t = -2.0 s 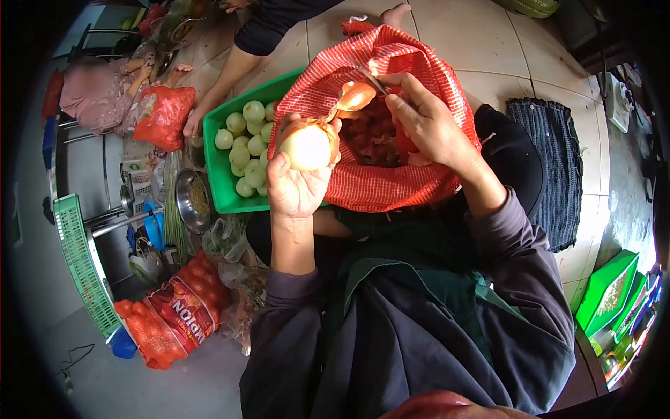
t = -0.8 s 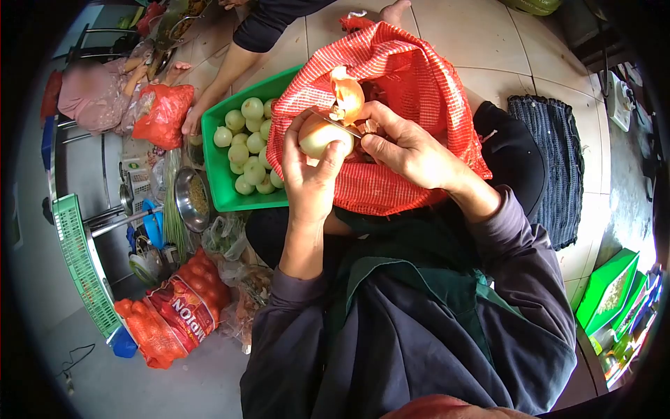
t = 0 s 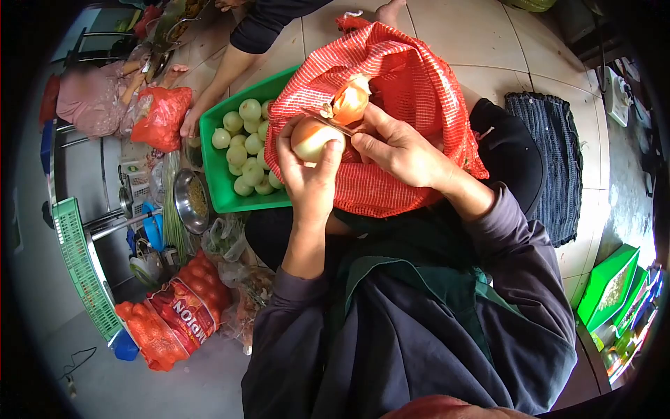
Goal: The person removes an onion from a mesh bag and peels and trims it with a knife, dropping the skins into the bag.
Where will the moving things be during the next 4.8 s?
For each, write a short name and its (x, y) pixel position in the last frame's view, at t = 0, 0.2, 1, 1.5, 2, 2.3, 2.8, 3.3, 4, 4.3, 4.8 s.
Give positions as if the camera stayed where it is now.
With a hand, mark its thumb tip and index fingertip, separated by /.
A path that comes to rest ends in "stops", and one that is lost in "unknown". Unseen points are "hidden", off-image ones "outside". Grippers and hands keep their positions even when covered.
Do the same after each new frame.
onion: (317, 139) (318, 139) (309, 138) (316, 139) (320, 142) (320, 144) (320, 137) (321, 139) (309, 144) (302, 136) (293, 133)
small knife: (337, 126) (336, 124) (351, 121) (332, 136) (355, 99) (335, 144) (340, 142) (337, 123) (345, 108) (353, 99) (351, 106)
left hand: (334, 140)/(300, 116) (338, 140)/(299, 117) (299, 147)/(298, 115) (304, 139)/(310, 116) (310, 152)/(308, 116) (328, 150)/(314, 119) (340, 147)/(305, 116) (340, 145)/(306, 116) (291, 146)/(300, 112) (283, 148)/(289, 114) (275, 146)/(282, 110)
right hand: (355, 139)/(341, 116) (355, 136)/(340, 113) (367, 129)/(357, 125) (354, 149)/(332, 120) (370, 114)/(356, 94) (356, 153)/(332, 122) (360, 148)/(341, 116) (357, 137)/(338, 117) (364, 120)/(346, 103) (368, 110)/(356, 90) (369, 121)/(357, 97)

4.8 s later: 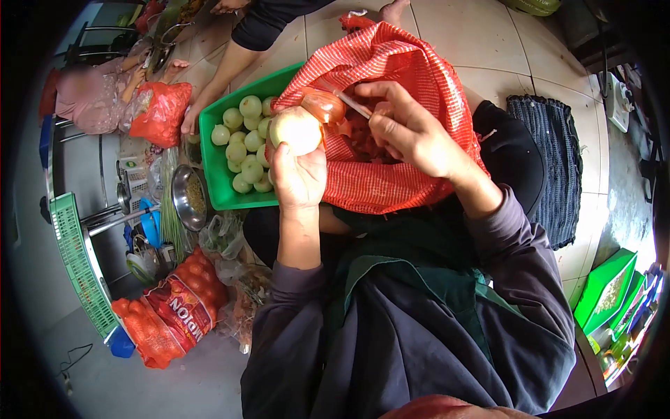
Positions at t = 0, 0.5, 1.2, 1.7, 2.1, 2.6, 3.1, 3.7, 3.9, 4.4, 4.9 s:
onion: (295, 131) (312, 124) (323, 129) (313, 127) (315, 129) (302, 131) (302, 130) (310, 133) (332, 130) (330, 130) (310, 129)
small knife: (355, 105) (336, 128) (352, 100) (336, 135) (340, 118) (355, 99) (348, 108) (363, 118) (368, 110) (375, 97) (339, 134)
left hand: (277, 144)/(284, 107) (279, 135)/(312, 102) (321, 144)/(318, 111) (329, 139)/(310, 113) (333, 138)/(308, 114) (287, 152)/(299, 106) (326, 145)/(274, 109) (344, 147)/(283, 120) (366, 152)/(306, 112) (347, 155)/(309, 108) (346, 140)/(285, 113)
right hand: (373, 121)/(361, 96) (354, 145)/(341, 109) (370, 116)/(354, 95) (355, 147)/(342, 105) (361, 133)/(342, 102) (372, 115)/(357, 94) (367, 125)/(374, 116) (355, 146)/(345, 108) (354, 140)/(349, 107) (366, 120)/(349, 102) (361, 154)/(338, 109)

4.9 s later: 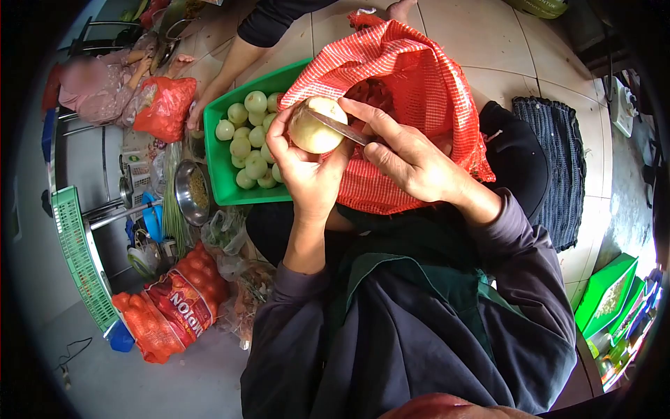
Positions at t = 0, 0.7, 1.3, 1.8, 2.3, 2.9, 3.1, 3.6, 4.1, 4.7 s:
onion: (318, 125) (325, 126) (320, 128) (324, 128) (315, 122) (329, 129) (327, 127) (324, 128) (333, 132) (324, 132)
small knife: (348, 130) (358, 117) (342, 132) (345, 118) (346, 123) (355, 119) (360, 109) (346, 125) (357, 107) (344, 126)
left hand: (354, 136)/(293, 108) (360, 136)/(301, 117) (354, 133)/(293, 120) (356, 127)/(299, 123) (345, 134)/(292, 107) (362, 128)/(301, 125) (362, 128)/(300, 121) (358, 135)/(297, 122) (360, 139)/(303, 120) (355, 136)/(298, 115)
right hand: (369, 151)/(347, 105) (371, 130)/(351, 110) (366, 150)/(348, 111) (366, 138)/(349, 110) (363, 141)/(352, 114) (366, 136)/(352, 102) (376, 126)/(356, 103) (366, 141)/(348, 107) (371, 119)/(357, 99) (366, 142)/(346, 106)

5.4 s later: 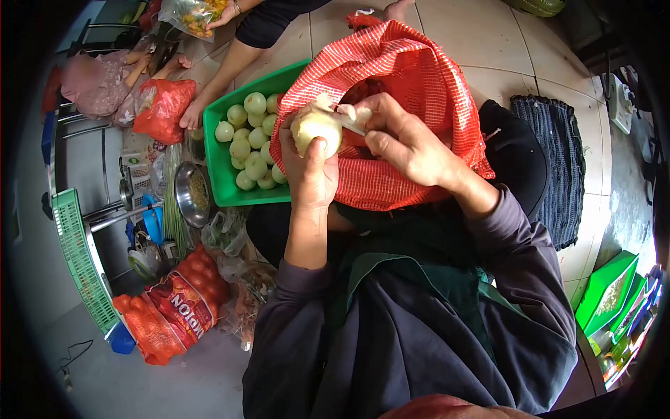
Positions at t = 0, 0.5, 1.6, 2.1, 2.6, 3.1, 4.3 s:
left hand: (320, 138)/(305, 107) (341, 135)/(314, 108) (329, 138)/(315, 111) (321, 135)/(314, 107) (330, 139)/(320, 112) (334, 145)/(319, 109) (331, 140)/(305, 113)
right hand: (368, 136)/(357, 110) (363, 136)/(351, 109) (362, 140)/(344, 108) (368, 137)/(355, 102) (365, 141)/(342, 112) (365, 135)/(344, 111) (369, 127)/(353, 107)

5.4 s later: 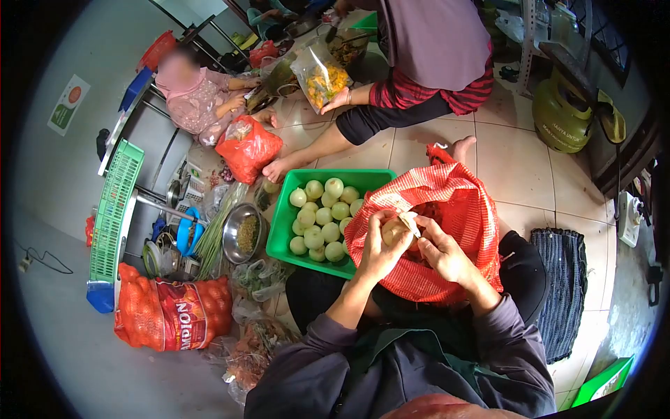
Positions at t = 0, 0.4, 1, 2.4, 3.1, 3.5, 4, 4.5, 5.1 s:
small knife: (415, 231) (419, 221) (418, 223) (411, 227) (411, 228) (411, 228) (412, 226) (425, 216) (411, 233)
left hand: (409, 233)/(394, 213) (409, 237)/(394, 217) (400, 228)/(383, 207) (404, 224)/(381, 209) (403, 228)/(384, 207) (407, 232)/(387, 209) (403, 230)/(386, 211) (394, 234)/(393, 208) (403, 236)/(394, 211)
right hand: (421, 241)/(414, 221) (426, 231)/(420, 214) (427, 235)/(424, 224) (419, 239)/(414, 216) (421, 238)/(414, 216) (419, 240)/(413, 214) (420, 238)/(412, 220) (431, 227)/(420, 213) (420, 241)/(414, 216)

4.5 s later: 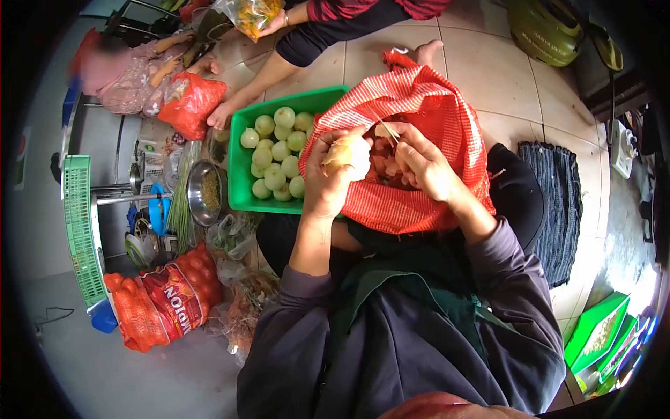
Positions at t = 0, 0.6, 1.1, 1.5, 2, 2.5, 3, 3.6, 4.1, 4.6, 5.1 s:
onion: (347, 157) (353, 155) (351, 157) (353, 151) (350, 149) (355, 147) (350, 150) (350, 142) (315, 141) (347, 142) (346, 146)
small knife: (390, 133) (375, 156) (381, 151) (377, 155) (382, 150) (384, 150) (386, 144) (395, 138) (391, 139) (379, 161) (373, 165)
left hand: (351, 163)/(347, 129) (365, 162)/(349, 132) (357, 164)/(350, 131) (371, 155)/(345, 135) (367, 156)/(341, 131) (374, 148)/(342, 130) (366, 149)/(341, 129) (352, 146)/(341, 123) (306, 154)/(309, 120) (363, 157)/(332, 124) (359, 162)/(336, 126)
right hand: (400, 146)/(383, 130) (388, 165)/(376, 134) (390, 158)/(375, 138) (389, 163)/(379, 129) (389, 156)/(377, 130) (388, 156)/(380, 123) (391, 153)/(382, 124) (400, 148)/(396, 113) (408, 155)/(393, 125) (394, 171)/(375, 140) (390, 177)/(374, 139)

